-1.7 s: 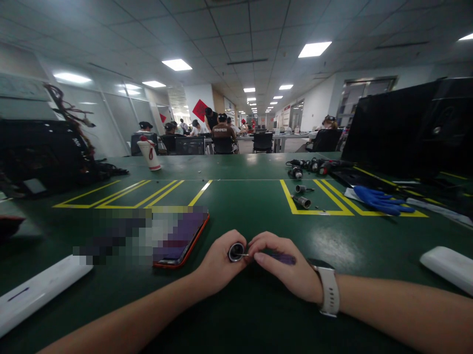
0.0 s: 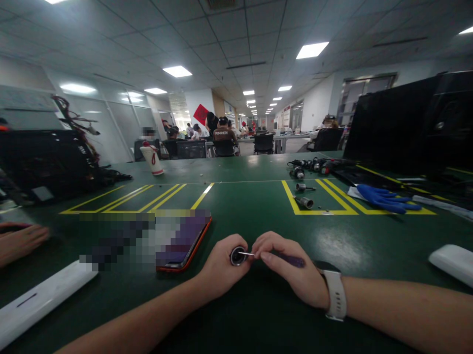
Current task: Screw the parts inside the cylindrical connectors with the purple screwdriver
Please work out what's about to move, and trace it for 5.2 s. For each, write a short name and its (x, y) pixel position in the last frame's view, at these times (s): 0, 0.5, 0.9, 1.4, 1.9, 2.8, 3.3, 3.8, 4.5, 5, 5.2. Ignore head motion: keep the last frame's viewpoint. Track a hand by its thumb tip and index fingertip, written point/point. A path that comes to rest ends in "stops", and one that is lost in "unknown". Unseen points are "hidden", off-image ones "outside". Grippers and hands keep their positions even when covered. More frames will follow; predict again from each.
purple screwdriver: (275, 258) (274, 251) (275, 258) (277, 262) (279, 263) (289, 257) (275, 297) (275, 280) (275, 254) (276, 270) (277, 270)
cylindrical metal connector: (238, 256) (236, 256) (238, 256) (241, 261) (242, 260) (241, 256) (240, 253) (236, 243) (237, 244) (249, 263) (246, 265)
left hand: (251, 259)/(247, 261) (246, 263)/(247, 262) (248, 260)/(247, 261) (248, 263)/(249, 262) (250, 264)/(249, 263) (253, 261)/(250, 257) (252, 257)/(251, 256) (248, 243)/(245, 241) (246, 250)/(248, 242) (266, 288)/(268, 254) (261, 285)/(263, 245)
right hand: (261, 253)/(256, 263) (260, 248)/(253, 255) (262, 255)/(258, 264) (262, 260)/(261, 272) (261, 260)/(262, 274) (278, 251)/(276, 266) (266, 306)/(265, 306) (264, 283)/(258, 281) (257, 275)/(257, 273) (249, 290)/(249, 279) (249, 285)/(245, 277)

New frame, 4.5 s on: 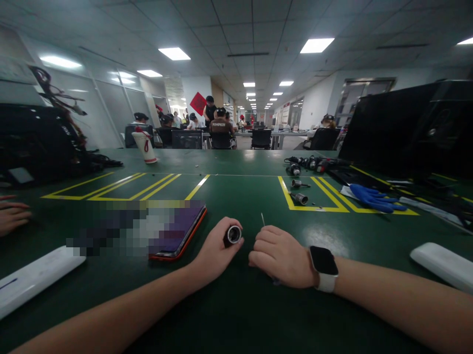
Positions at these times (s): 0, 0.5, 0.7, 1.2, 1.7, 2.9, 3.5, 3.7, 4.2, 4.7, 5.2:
purple screwdriver: (269, 246) (271, 260) (271, 261) (291, 200) hidden hidden (263, 269) (268, 257) (268, 256) (269, 256) (278, 239)
cylindrical metal connector: (233, 235) (246, 253) (242, 255) hidden hidden (304, 190) stops
cylindrical metal connector: (301, 199) (301, 199) (301, 199) (301, 199) (301, 199) (270, 215) (248, 257) (249, 256) (246, 242) (246, 242) (237, 232)
left hand: (241, 242)/(243, 234) (259, 278)/(263, 246) (255, 275)/(258, 237) (242, 249)/(244, 217) (245, 254)/(249, 225) (247, 253)/(251, 228) (253, 274)/(257, 237) (253, 275)/(260, 254) (245, 261)/(254, 256) (241, 258)/(250, 254) (239, 239)/(245, 226)
right hand: (251, 266)/(251, 264) (244, 279)/(243, 269) (243, 275)/(239, 266) (283, 190)/(275, 184) (319, 191)/(319, 187) (263, 229)/(269, 220) (249, 269)/(246, 251) (251, 256)/(252, 246) (252, 252)/(255, 248) (251, 252)/(257, 253) (259, 234)/(263, 238)

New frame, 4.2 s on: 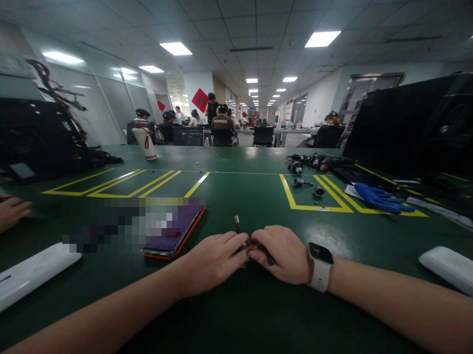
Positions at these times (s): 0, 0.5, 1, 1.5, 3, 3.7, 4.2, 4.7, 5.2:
purple screwdriver: (268, 258) (269, 257) (278, 241) (277, 245) (240, 301) (280, 253) (287, 250) (274, 256) (281, 245)
cylindrical metal connector: (244, 245) (245, 245) (235, 233) (242, 235) (224, 220) (238, 249) (227, 236) (228, 242) (226, 247)
left hand: (244, 263)/(253, 257) (240, 259)/(249, 255) (238, 239)/(245, 225) (239, 244)/(246, 223) (230, 223)/(231, 209) (232, 269)/(260, 260) (232, 242)/(236, 222) (234, 246)/(237, 225) (236, 252)/(239, 233)
right hand: (251, 253)/(254, 249) (250, 253)/(257, 253) (259, 235)/(263, 238) (259, 237)/(263, 240) (245, 323)/(228, 321) (269, 252)/(258, 253) (269, 244)/(268, 265) (260, 252)/(264, 272) (272, 237)/(266, 254)

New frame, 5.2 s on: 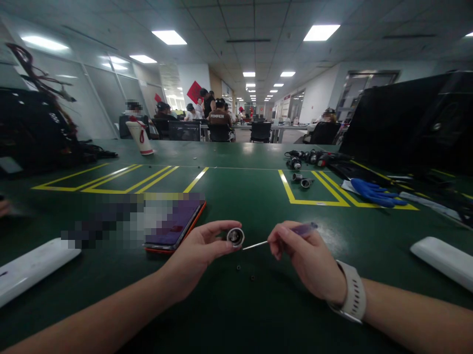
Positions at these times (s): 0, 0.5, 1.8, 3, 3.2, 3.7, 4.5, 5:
purple screwdriver: (285, 236) (275, 282) (265, 288) (269, 263) (270, 243) (273, 239) (274, 252) (271, 260)
right hand: (275, 229)/(270, 245) (262, 279)/(250, 282) (255, 289)/(240, 281) (254, 259)/(244, 264) (255, 243)/(248, 246) (262, 236)/(254, 239) (257, 252)/(248, 260) (257, 260)/(245, 265)

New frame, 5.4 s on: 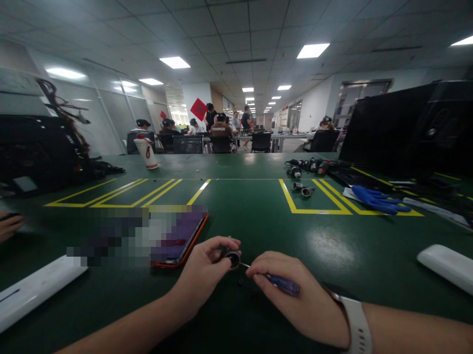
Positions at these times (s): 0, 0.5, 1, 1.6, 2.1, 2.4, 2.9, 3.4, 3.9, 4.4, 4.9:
purple screwdriver: (271, 278) (270, 281) (270, 281) (270, 281) (281, 259) (273, 262) (273, 262) (273, 274) (268, 298) (292, 281) (280, 267)
cylindrical metal connector: (232, 260) (232, 258) (232, 258) (233, 258) (231, 248) (231, 249) (231, 247) (233, 251) (230, 259) (231, 256) (232, 252)
left hand: (237, 261)/(240, 250) (237, 260)/(240, 249) (238, 258)/(239, 249) (241, 256)/(241, 249) (238, 249)/(239, 237) (238, 250)/(239, 237) (234, 252)/(237, 234) (238, 256)/(240, 238) (238, 254)/(240, 246) (238, 256)/(240, 245) (238, 257)/(238, 240)
right hand: (257, 279)/(244, 284) (257, 283)/(243, 289) (256, 282)/(242, 287) (257, 282)/(244, 284) (267, 257)/(266, 275) (258, 265)/(256, 279) (260, 260)/(260, 274) (260, 273)/(250, 278) (256, 294)/(244, 296) (265, 278)/(269, 306) (260, 262)/(271, 292)

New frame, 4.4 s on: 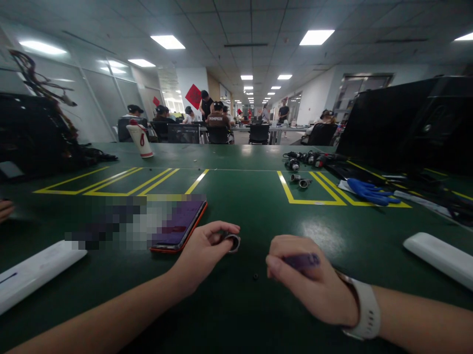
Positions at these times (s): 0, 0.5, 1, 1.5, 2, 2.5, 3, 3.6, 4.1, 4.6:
purple screwdriver: (291, 263) (279, 251) (281, 241) (273, 264) (269, 279) (268, 280) (267, 276) (271, 280) (266, 272) (259, 229)
cylindrical metal connector: (231, 242) (233, 238) (235, 240) (237, 245) (233, 247) (235, 248) (239, 245) (240, 245) (240, 242) (248, 233)
left hand: (238, 241)/(240, 232) (238, 243)/(238, 227) (238, 244)/(241, 228) (239, 244)/(244, 232) (237, 244)/(245, 235) (236, 244)/(244, 235) (241, 250)/(246, 231) (244, 249)/(246, 232) (245, 246)/(241, 225) (255, 250)/(247, 222)
right hand: (266, 260)/(270, 285) (261, 247)/(270, 274) (272, 235)/(267, 252) (258, 263)/(250, 268) (255, 273)/(244, 274) (255, 275)/(244, 276) (259, 280)/(246, 276) (261, 279)/(251, 279) (259, 280)/(248, 274) (260, 236)/(251, 233)

